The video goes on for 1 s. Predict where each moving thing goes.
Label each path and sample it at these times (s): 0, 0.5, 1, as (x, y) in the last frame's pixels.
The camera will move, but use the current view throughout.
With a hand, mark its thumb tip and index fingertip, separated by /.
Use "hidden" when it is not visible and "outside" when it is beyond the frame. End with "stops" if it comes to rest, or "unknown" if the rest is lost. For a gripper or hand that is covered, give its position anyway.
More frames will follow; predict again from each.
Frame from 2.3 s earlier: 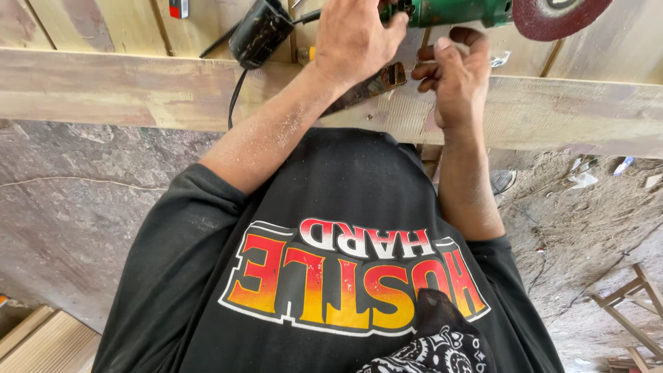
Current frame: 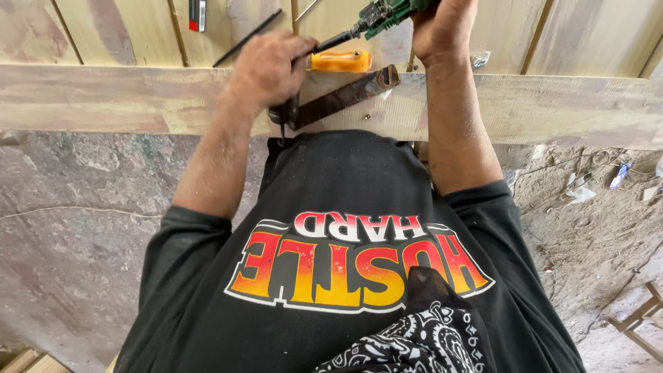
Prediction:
left hand: (303, 57)/(312, 44) (291, 42)/(297, 30) (267, 32)/(269, 26)

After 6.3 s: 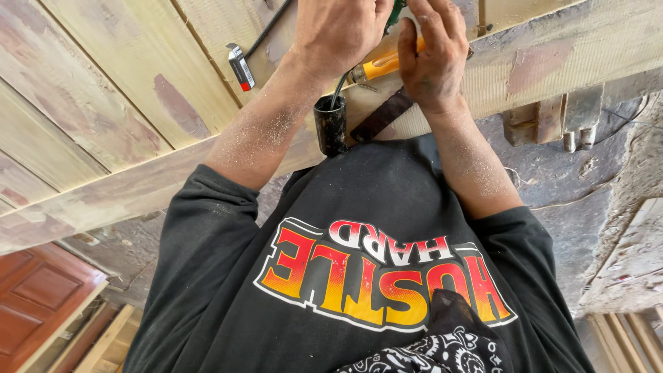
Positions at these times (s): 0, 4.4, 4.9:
right hand: (409, 21)/outside outside outside/(465, 5)

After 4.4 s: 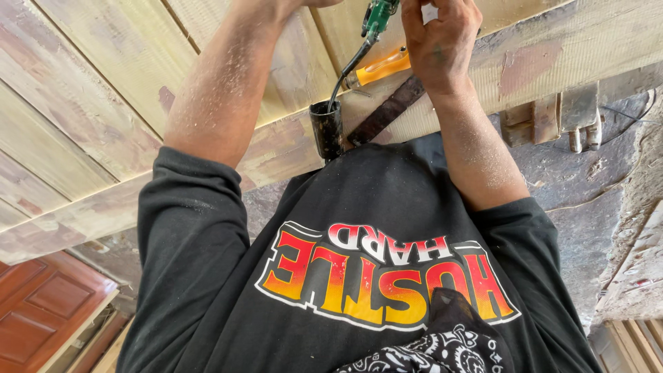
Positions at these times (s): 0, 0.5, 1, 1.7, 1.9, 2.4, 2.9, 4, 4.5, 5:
small clear plastic bag: hidden hidden outside outside outside (513, 38) (491, 45) hidden (595, 23) (595, 23)
small carbon brush with spring: hidden hidden hidden hidden hidden (493, 31) (473, 37) (462, 66) (457, 83) (461, 95)
right hand: outside/(414, 2) outside/(458, 6) (478, 4)/(474, 7) outside outside (510, 31)/(512, 17) (496, 29)/(495, 29) (508, 73)/(488, 79) (460, 89)/(460, 81) (457, 95)/(474, 91)

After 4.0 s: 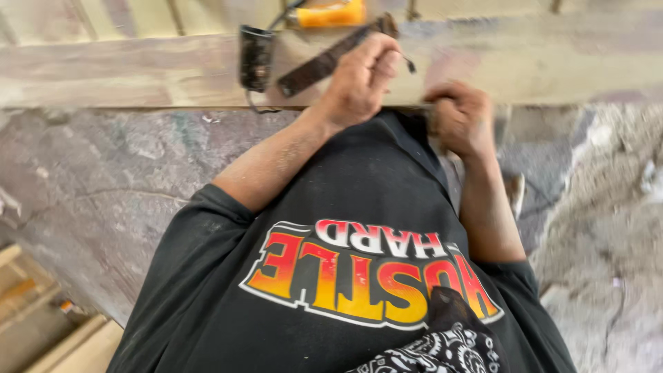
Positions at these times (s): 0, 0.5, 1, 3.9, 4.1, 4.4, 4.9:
rusty flat metal blade: (334, 58) (334, 58) (334, 58) (334, 58) (364, 49) (360, 53) (394, 51)
small carbon brush with spring: (409, 64) (404, 83) (402, 93) (435, 49) (436, 51) (431, 52) (423, 54)
left hand: (400, 63)/(400, 62) (407, 81)/(402, 86) (403, 83)/(401, 94) (311, 28)/(297, 15) (356, 61)/(348, 36) (350, 69)/(340, 51) (399, 35)/(390, 52)
right hand: (450, 96)/(433, 95) (404, 89)/(406, 82) (400, 94)/(415, 95) (446, 50)/(445, 46) (445, 51)/(445, 48) (439, 51)/(440, 50) (431, 53)/(433, 53)

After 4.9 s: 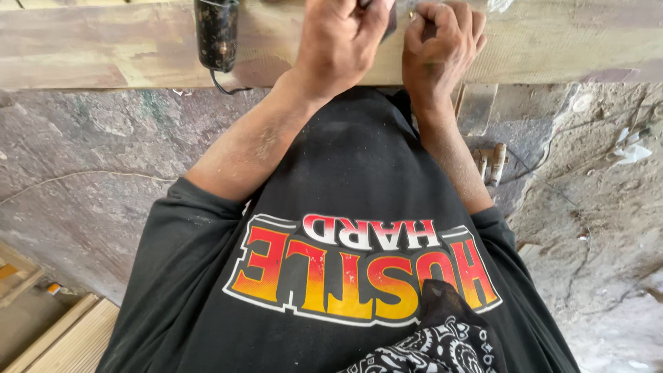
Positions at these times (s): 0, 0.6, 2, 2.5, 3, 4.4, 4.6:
rusty flat metal blade: (385, 16) (380, 11) (397, 8) (379, 14) (376, 15) (413, 36) (400, 52)
small carbon brush with spring: (412, 16) hidden hidden (396, 24) hidden hidden hidden
left hand: outside/(378, 15) (399, 4)/(390, 23) (401, 24)/(411, 3) (387, 8)/(387, 15) (399, 22)/(395, 20) (392, 50)/(411, 27) (386, 50)/(403, 29)
right hand: (421, 14)/(423, 14) (416, 16)/(415, 18) (396, 34)/(404, 28) (400, 34)/(402, 32) (403, 36)/(405, 35) (400, 57)/(411, 35) unknown

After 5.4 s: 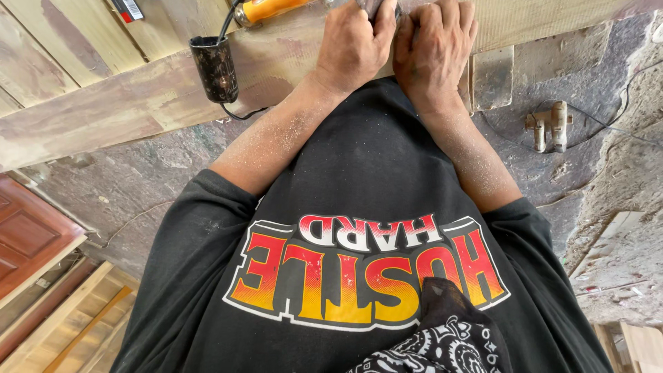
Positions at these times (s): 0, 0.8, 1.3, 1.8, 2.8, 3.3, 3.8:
rusty flat metal blade: (377, 8) (436, 17) (365, 15) outside outside stops
left hand: (392, 7)/(387, 12) (392, 29)/outside (340, 35)/(340, 19) unknown
right hand: (413, 23)/(417, 25) (397, 33)/(409, 8) (389, 33)/(398, 26) (402, 33)/(406, 31) (352, 36)/(360, 23) outside outside

